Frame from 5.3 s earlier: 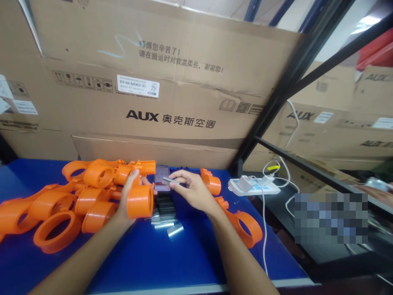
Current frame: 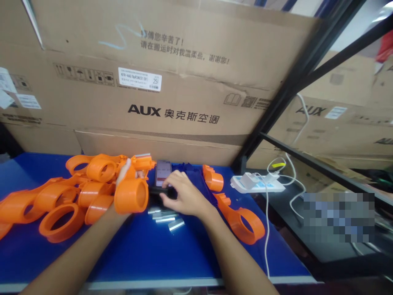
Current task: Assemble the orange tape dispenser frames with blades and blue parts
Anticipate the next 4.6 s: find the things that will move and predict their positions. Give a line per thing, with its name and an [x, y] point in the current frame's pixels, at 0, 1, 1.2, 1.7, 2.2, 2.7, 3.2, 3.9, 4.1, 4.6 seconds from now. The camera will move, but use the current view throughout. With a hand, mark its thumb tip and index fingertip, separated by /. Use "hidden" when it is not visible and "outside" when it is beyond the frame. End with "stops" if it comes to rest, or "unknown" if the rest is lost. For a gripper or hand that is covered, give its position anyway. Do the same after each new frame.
metal blade: hidden [165, 172] [163, 174] [157, 171] stops
black roller: [161, 191] [168, 179] [166, 180] [160, 176] stops
right hand: [163, 194]/[165, 191] [172, 181]/[172, 180] [171, 183]/[166, 178] [182, 169]/[180, 162] [181, 181]/[180, 181] [172, 176]/[174, 177] [176, 178]/[176, 178] [176, 178]/[176, 181] [176, 176]/[175, 178] [182, 170]/[180, 170]

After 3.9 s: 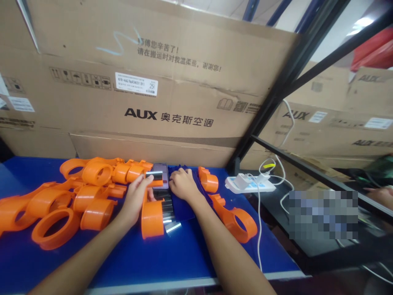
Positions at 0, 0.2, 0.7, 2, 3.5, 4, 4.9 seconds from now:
small blue plastic part: hidden hidden [176, 170] [175, 173] [166, 178] [165, 191] [165, 192]
left hand: [154, 176]/[151, 183] [154, 176]/[151, 182] [153, 175]/[150, 182] [154, 176]/[151, 182] [155, 175]/[156, 179] [160, 185]/[159, 176] [159, 188]/[159, 182]
right hand: [172, 180]/[173, 183] [172, 178]/[171, 180] [178, 172]/[176, 172] [177, 169]/[177, 167] [165, 181]/[164, 178] [168, 191]/[172, 193] [168, 193]/[170, 195]

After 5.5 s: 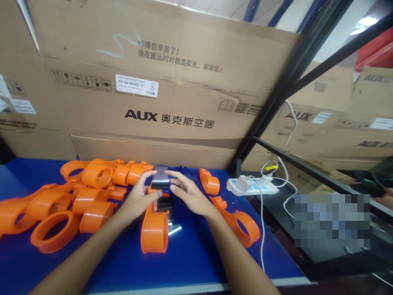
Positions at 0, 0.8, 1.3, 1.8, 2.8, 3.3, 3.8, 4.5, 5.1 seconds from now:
orange tape dispenser frame: [154, 220] [156, 221] [155, 220] [150, 206] [150, 206] [151, 218] [158, 212] [167, 203] [169, 201]
small blue plastic part: [166, 191] [168, 187] [165, 185] [151, 174] [151, 175] [157, 181] [156, 182] [155, 183] [155, 186]
large blue plastic cover: hidden hidden hidden [183, 206] [182, 205] [184, 207] [172, 184] stops
left hand: [163, 190]/[158, 171] [167, 192]/[165, 177] [166, 187]/[166, 179] [150, 172]/[160, 179] [153, 172]/[160, 175] [158, 182]/[167, 182] unknown
right hand: [171, 185]/[167, 172] [167, 185]/[174, 181] [165, 183]/[172, 182] [181, 182]/[179, 183] [179, 189]/[174, 191] [188, 187]/[185, 186] [173, 181]/[171, 165] [164, 193]/[166, 169] [166, 192]/[166, 172]

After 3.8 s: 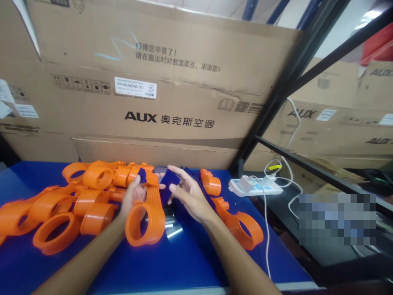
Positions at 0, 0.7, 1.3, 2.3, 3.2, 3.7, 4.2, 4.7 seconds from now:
orange tape dispenser frame: [157, 214] [165, 204] [167, 203] [148, 190] [166, 192] [159, 180] [168, 175] [166, 176]
metal blade: hidden hidden hidden hidden [172, 156] [161, 152] hidden hidden
black roller: hidden hidden hidden hidden [171, 161] [162, 156] hidden hidden
large blue plastic cover: [170, 185] [170, 186] [172, 188] [165, 195] [176, 175] [163, 168] [172, 160] [169, 162]
right hand: [171, 183]/[170, 166] [162, 194]/[164, 171] [164, 194]/[164, 173] [157, 205]/[159, 179] [184, 171]/[175, 179] [162, 187]/[165, 168] [178, 170]/[174, 165] [176, 171]/[172, 166]

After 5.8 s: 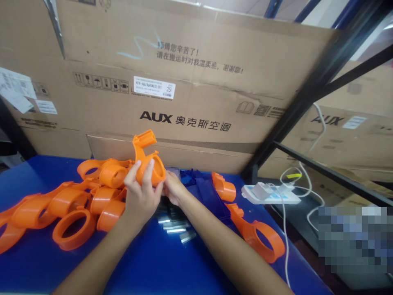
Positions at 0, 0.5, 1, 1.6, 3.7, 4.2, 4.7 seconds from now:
orange tape dispenser frame: [168, 180] [160, 181] [152, 182] stops
large blue plastic cover: [171, 170] [164, 172] [157, 175] [157, 175] hidden hidden hidden
orange tape dispenser frame: [149, 161] [159, 168] [183, 182] [192, 208] hidden [180, 215] [179, 220]
metal blade: [188, 236] [188, 236] [188, 236] [188, 236] [187, 233] [190, 212] [191, 179]
left hand: [161, 179]/[150, 160] [166, 184]/[161, 165] [178, 199]/[181, 176] [176, 186]/[179, 183] unknown
right hand: [157, 164]/[153, 172] [157, 169]/[154, 175] [188, 157]/[182, 156] [189, 168]/[181, 172] [190, 233]/[190, 235] [194, 208]/[195, 210] [191, 181]/[188, 174]

